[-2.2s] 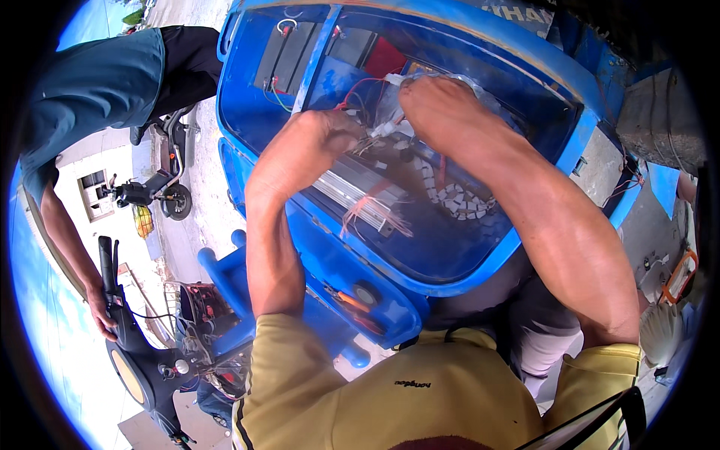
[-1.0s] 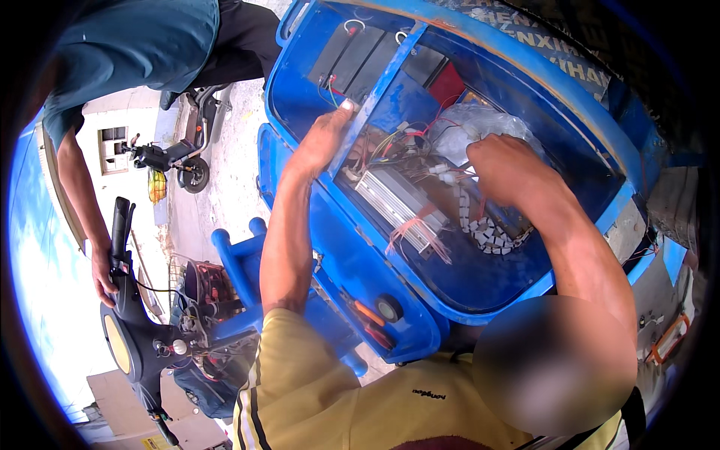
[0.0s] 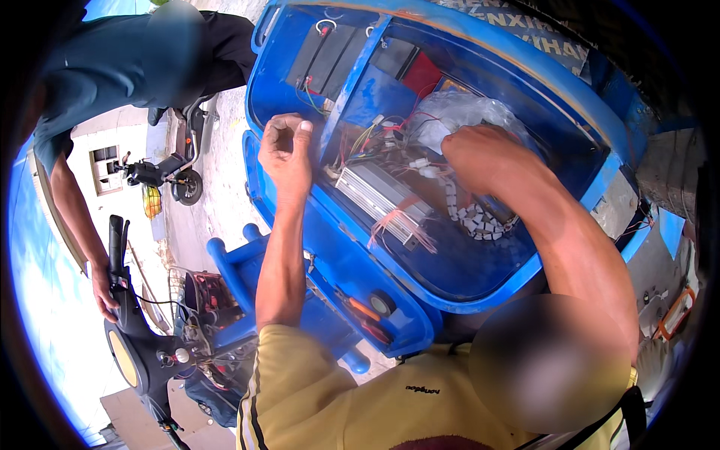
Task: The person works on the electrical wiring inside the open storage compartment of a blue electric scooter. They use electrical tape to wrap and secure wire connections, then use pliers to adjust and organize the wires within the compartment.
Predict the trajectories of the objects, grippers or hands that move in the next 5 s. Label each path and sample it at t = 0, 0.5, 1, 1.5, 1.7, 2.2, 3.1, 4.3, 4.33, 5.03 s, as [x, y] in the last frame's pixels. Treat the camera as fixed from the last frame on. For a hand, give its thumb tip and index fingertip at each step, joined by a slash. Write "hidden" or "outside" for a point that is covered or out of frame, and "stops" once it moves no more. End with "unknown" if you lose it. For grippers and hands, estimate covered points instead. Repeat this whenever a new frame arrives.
bundle of colored wires with white connectors: [394, 144] [399, 145] [396, 142] [401, 142] [401, 145] [408, 144] [415, 138] [413, 136] [412, 136] [432, 128]
left hand: [309, 121]/[306, 124] [370, 150]/[365, 123] [354, 140]/[355, 131] [369, 145]/[368, 136] [385, 165]/[390, 157] [391, 170]/[406, 153] [411, 169]/[403, 143] [403, 156]/[407, 136] [402, 155]/[408, 134] [410, 152]/[413, 125]
right hand: [474, 190]/[465, 172] [472, 179]/[460, 173] [473, 200]/[461, 177] [475, 199]/[461, 178] [475, 194]/[461, 178] [464, 157]/[451, 148] [440, 114]/[427, 94] [459, 111]/[445, 94] [461, 111]/[446, 94] [463, 109]/[463, 104]

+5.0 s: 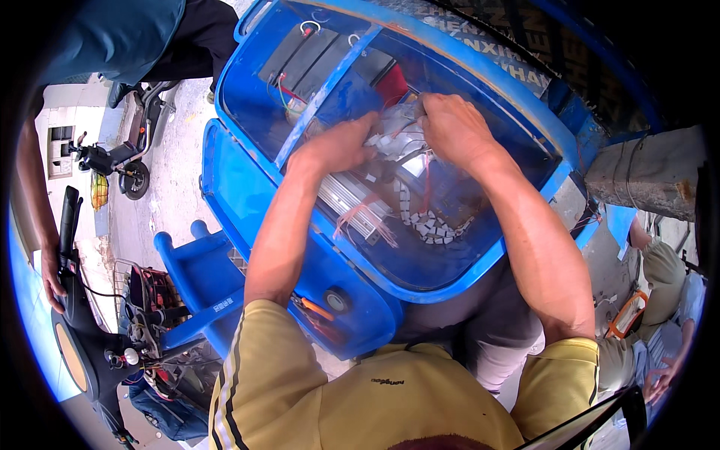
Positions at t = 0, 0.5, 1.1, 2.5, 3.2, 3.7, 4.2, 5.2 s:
left hand: [372, 156]/[377, 132] [380, 146]/[391, 131] [388, 138]/[389, 134] [390, 149]/[394, 141] [369, 145]/[383, 140] [379, 149]/[384, 139] [381, 154]/[388, 142] [385, 155]/[388, 136]
right hand: [429, 120]/[429, 115] [427, 114]/[429, 110] [426, 124]/[423, 116] [387, 143]/[394, 153] [408, 144]/[404, 145] [407, 142]/[400, 138] [415, 141]/[408, 135] [404, 138]/[408, 129]

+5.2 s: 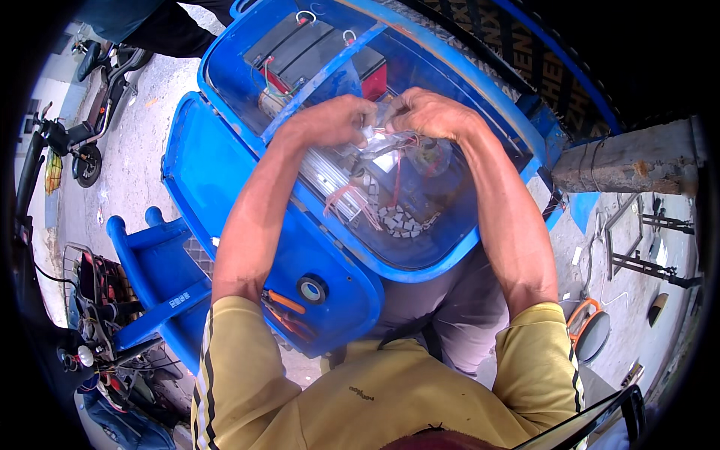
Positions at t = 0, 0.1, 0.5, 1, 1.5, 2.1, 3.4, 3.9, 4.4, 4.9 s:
bundle of colored wires with white connectors: [382, 134] [383, 133] [381, 131] [381, 130] [381, 128] [381, 128] [380, 122] [380, 113] [380, 110] [382, 106]
left hand: [365, 146]/[369, 129] [364, 147]/[371, 131] [362, 145]/[372, 133] [361, 141]/[374, 136] [368, 142]/[377, 129] [368, 137]/[375, 139] [370, 135]/[378, 125] [376, 109]/[366, 127] [367, 102]/[364, 118] [362, 101]/[364, 116]
right hand: [389, 130]/[389, 124] [389, 127]/[390, 120] [385, 127]/[393, 115] [383, 120]/[395, 117] [377, 119]/[391, 112] [391, 123]/[394, 115] [394, 110]/[387, 107] [393, 97]/[394, 88] [399, 115]/[404, 94] [408, 105]/[407, 92]

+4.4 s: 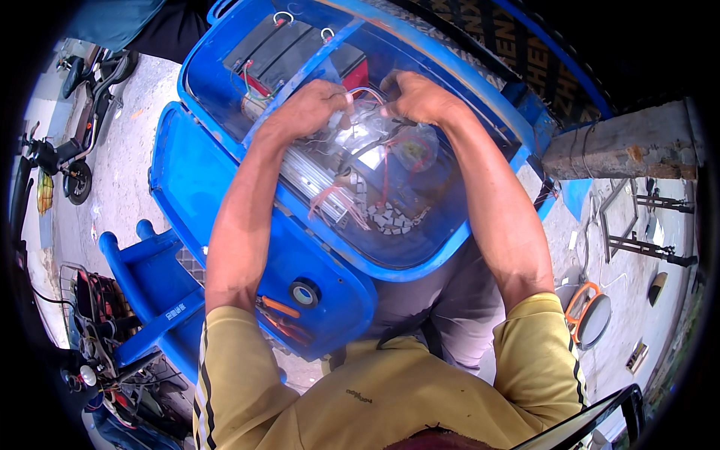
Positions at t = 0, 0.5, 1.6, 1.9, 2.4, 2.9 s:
left hand: [349, 100]/[346, 116] [343, 99]/[346, 114] [380, 144]/[373, 137] [389, 137]/[386, 132] [376, 134]/[377, 131] [379, 133]/[381, 136]
right hand: [382, 110]/[386, 89] [390, 100]/[389, 87] [375, 78]/[379, 73] stops

